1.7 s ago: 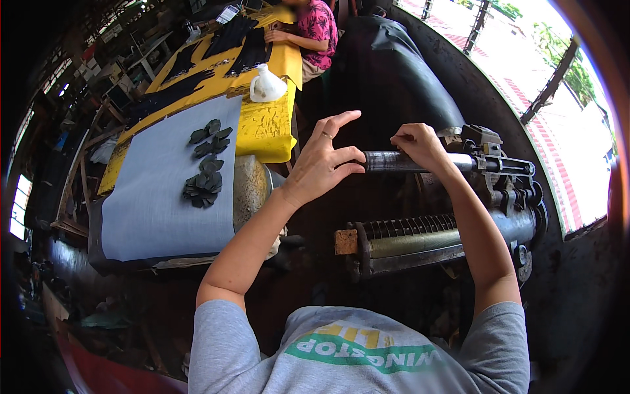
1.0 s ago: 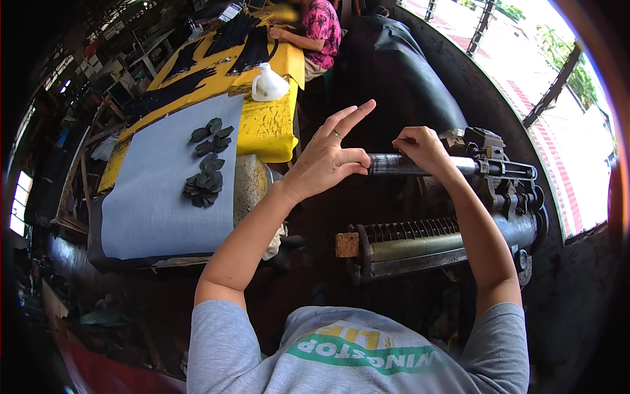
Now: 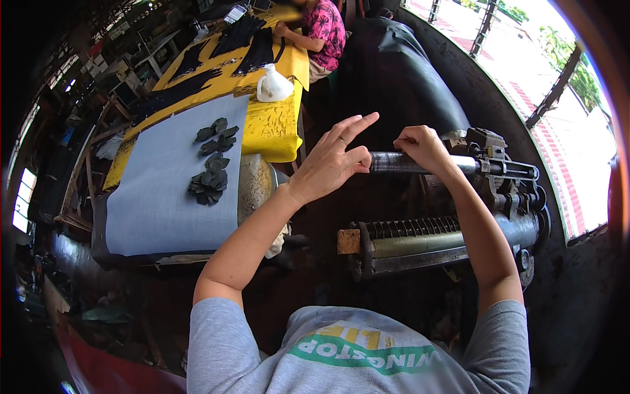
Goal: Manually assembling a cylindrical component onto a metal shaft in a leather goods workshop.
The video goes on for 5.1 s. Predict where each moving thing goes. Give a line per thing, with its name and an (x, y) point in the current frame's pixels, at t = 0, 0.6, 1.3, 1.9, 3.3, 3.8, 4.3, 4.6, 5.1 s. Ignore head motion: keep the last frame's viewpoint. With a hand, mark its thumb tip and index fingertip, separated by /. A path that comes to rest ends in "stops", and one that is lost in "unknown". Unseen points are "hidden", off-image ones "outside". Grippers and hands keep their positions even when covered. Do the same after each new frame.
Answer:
left hand: (367, 170)/(362, 162) (359, 173)/(368, 164) (360, 168)/(362, 168) (361, 169)/(361, 168) (360, 167)/(357, 163) (361, 167)/(359, 162) (351, 156)/(351, 152) (334, 160)/(332, 157) (348, 162)/(348, 148)
right hand: (396, 143)/(399, 143) (397, 142)/(401, 142) (393, 142)/(397, 141) (391, 142)/(396, 142) (396, 140)/(393, 128) (372, 171)/(372, 158) (373, 168)/(369, 166) (389, 159)/(392, 142) (407, 170)/(409, 154)

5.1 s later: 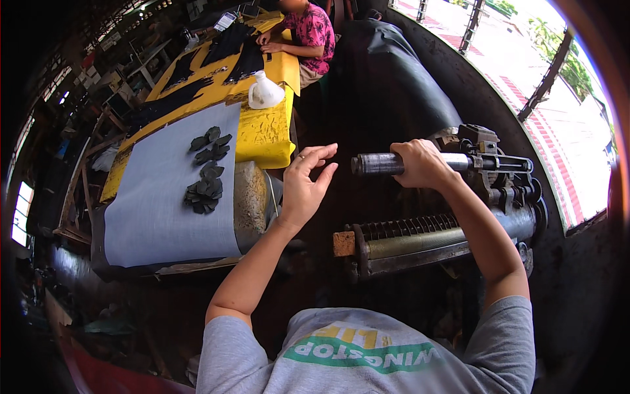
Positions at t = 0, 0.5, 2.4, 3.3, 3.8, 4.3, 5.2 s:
left hand: (340, 165)/(340, 152) (358, 175)/(351, 157) (354, 175)/(353, 166) (360, 175)/(353, 160) stops
right hand: (400, 171)/(402, 155) (400, 179)/(396, 164) stops

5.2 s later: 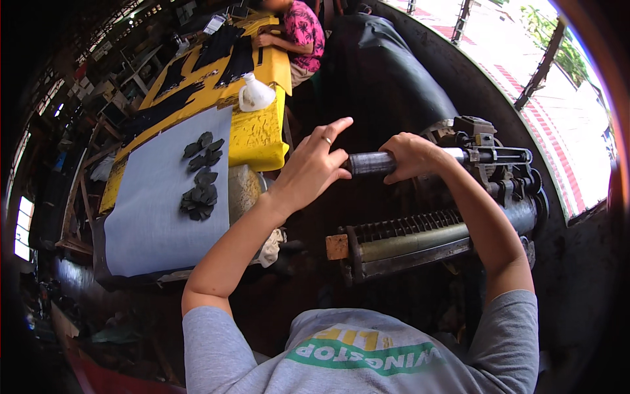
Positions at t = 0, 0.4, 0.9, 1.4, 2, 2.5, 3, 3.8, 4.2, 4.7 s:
left hand: (348, 176)/(341, 161) (343, 175)/(345, 164) (343, 179)/(340, 169) (341, 168)/(338, 164) (338, 162)/(340, 157) (341, 166)/(337, 161) (341, 168)/(336, 162) (342, 162)/(337, 163) stops

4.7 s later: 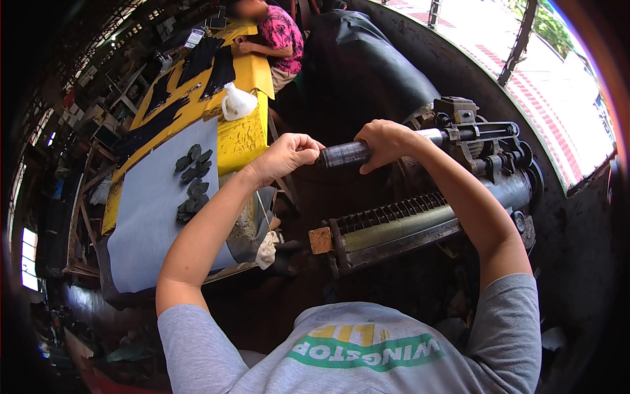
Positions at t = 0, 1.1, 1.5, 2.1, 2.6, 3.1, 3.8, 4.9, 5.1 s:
left hand: (321, 154)/(324, 154) (319, 155)/(319, 151) (316, 157)/(314, 156) (317, 158)/(312, 155) (316, 159)/(310, 156) (315, 159)/(311, 152) (318, 159)/(319, 152) stops

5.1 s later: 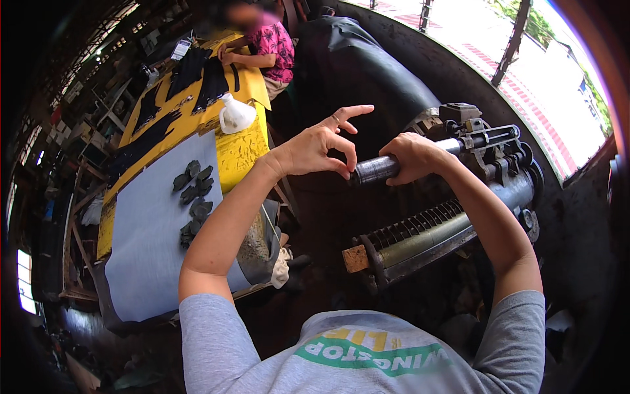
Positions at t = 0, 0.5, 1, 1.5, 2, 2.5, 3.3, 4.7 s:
left hand: (350, 179)/(349, 171) (349, 179)/(347, 170) (345, 173)/(348, 166) (347, 169)/(348, 166) (341, 173)/(338, 171) (338, 172)/(333, 172) (339, 174)/(333, 172) (339, 169)/(338, 166)
right hand: (394, 182)/(393, 167) (396, 180)/(391, 169) (397, 179)/(393, 169) (394, 178)/(393, 166) (385, 183)/(380, 168) stops

